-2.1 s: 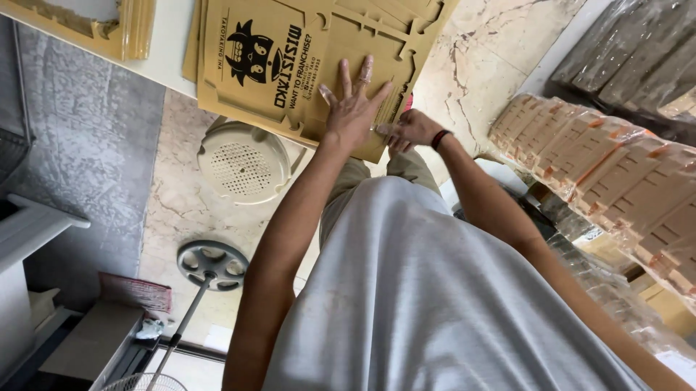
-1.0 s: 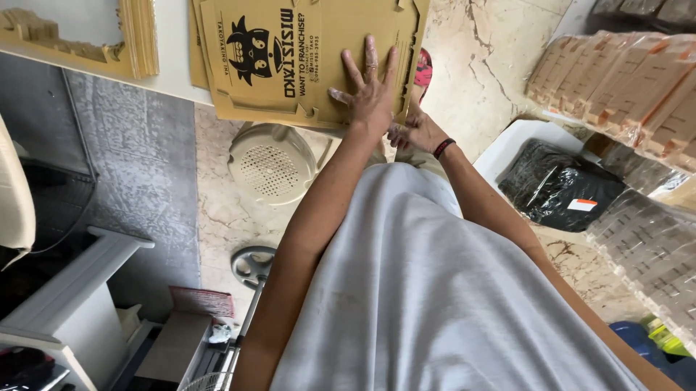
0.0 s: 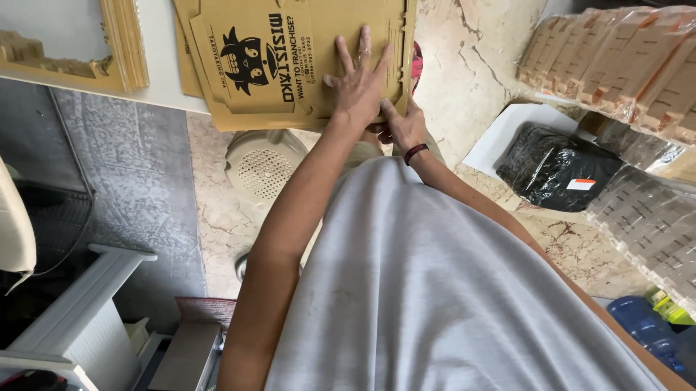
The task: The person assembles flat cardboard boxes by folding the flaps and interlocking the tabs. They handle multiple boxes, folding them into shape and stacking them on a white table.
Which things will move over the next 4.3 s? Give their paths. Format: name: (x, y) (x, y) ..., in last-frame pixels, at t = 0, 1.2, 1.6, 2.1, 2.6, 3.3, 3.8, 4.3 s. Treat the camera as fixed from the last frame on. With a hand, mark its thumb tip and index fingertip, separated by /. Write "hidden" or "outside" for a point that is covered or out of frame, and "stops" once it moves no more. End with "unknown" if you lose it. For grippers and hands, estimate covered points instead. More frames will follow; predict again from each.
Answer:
brown cardboard offcut frame: (408, 65) (400, 52) (401, 62) (407, 51) (407, 46) outside outside outside
bunch of printed die-cut box blanks: (304, 65) (297, 53) (297, 59) (301, 57) (301, 54) (308, 56) (304, 57) (296, 60)
left hand: (366, 90)/(390, 42) (362, 96)/(393, 45) (351, 88)/(376, 29) (363, 91)/(379, 27) (357, 89)/(379, 31) (431, 77)/(404, 53) (417, 74)/(406, 58) (335, 106)/(291, 112)
right hand: (382, 100)/(387, 100) (379, 98)/(383, 126) (385, 109)/(390, 110) (382, 95)/(383, 107) (382, 108)/(382, 123) (405, 117)/(404, 115) (489, 55)/(488, 44) outside

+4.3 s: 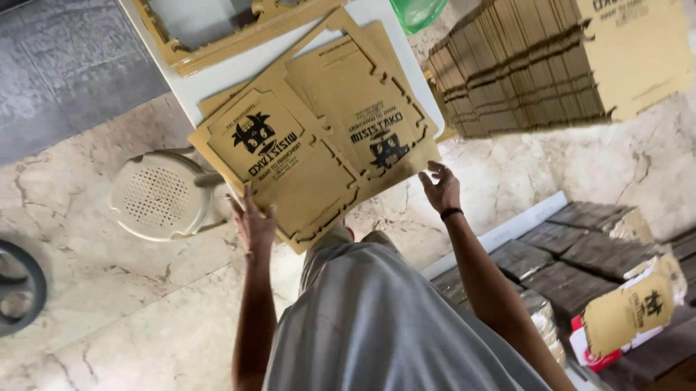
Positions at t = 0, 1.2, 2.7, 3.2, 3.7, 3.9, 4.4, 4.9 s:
brown cardboard offcut frame: (315, 125) (320, 128) (319, 127) (326, 103) (344, 114) (355, 87) outside outside
left hand: (274, 206)/(248, 183) (260, 209)/(250, 185) (253, 185)/(252, 188) (247, 162)/(243, 157) (271, 170)/(270, 170) (273, 151)/(274, 147) (183, 37)/(185, 24) outside
right hand: (420, 174)/(429, 164) (397, 89)/(378, 74) (389, 70)/(394, 63) (410, 44)/(416, 37) (428, 56)/(430, 49) (452, 33)/(455, 27) outside outside

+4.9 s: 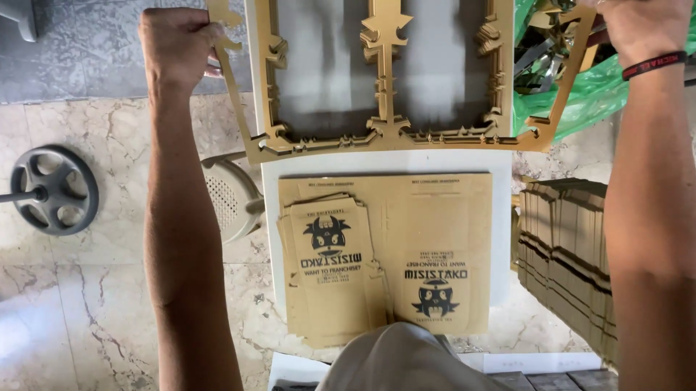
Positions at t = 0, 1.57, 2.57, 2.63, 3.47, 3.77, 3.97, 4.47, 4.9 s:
brown cardboard offcut frame: (386, 27) (375, 57) (384, 95) stops
bunch of printed die-cut box blanks: (332, 269) (332, 269) (332, 269) (332, 269) (327, 330) (344, 366) (447, 374) outside outside
left hand: (223, 28)/(223, 21) (267, 79)/(271, 37) (297, 278)/(261, 259) (309, 303)/(271, 289) (302, 381)/(299, 363) outside/(296, 376) outside/(372, 362) outside outside

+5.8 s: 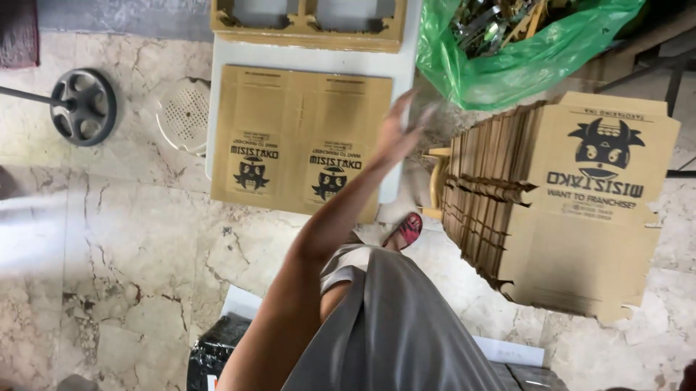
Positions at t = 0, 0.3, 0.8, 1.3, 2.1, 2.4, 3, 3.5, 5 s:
printed cardboard sheet with two logos: (300, 141) (300, 141) (287, 146) (286, 145) (273, 137) (270, 137) (274, 138) (278, 138) (278, 157)
left hand: (427, 111)/(416, 85) (238, 161)/(222, 147) (203, 160)/(201, 153) (200, 158)/(201, 153) (195, 155)/(194, 149) (195, 155)/(193, 150) (196, 157)/(195, 152) (199, 160)/(197, 156) (297, 194)/(299, 172)
right hand: (668, 360)/(670, 343) (402, 225)/(409, 218) (363, 199)/(372, 201) (361, 199)/(369, 200) (357, 194)/(363, 196) (356, 193)/(361, 197) (341, 185)/(362, 191) (329, 202)/(341, 204) (365, 220)/(363, 219)

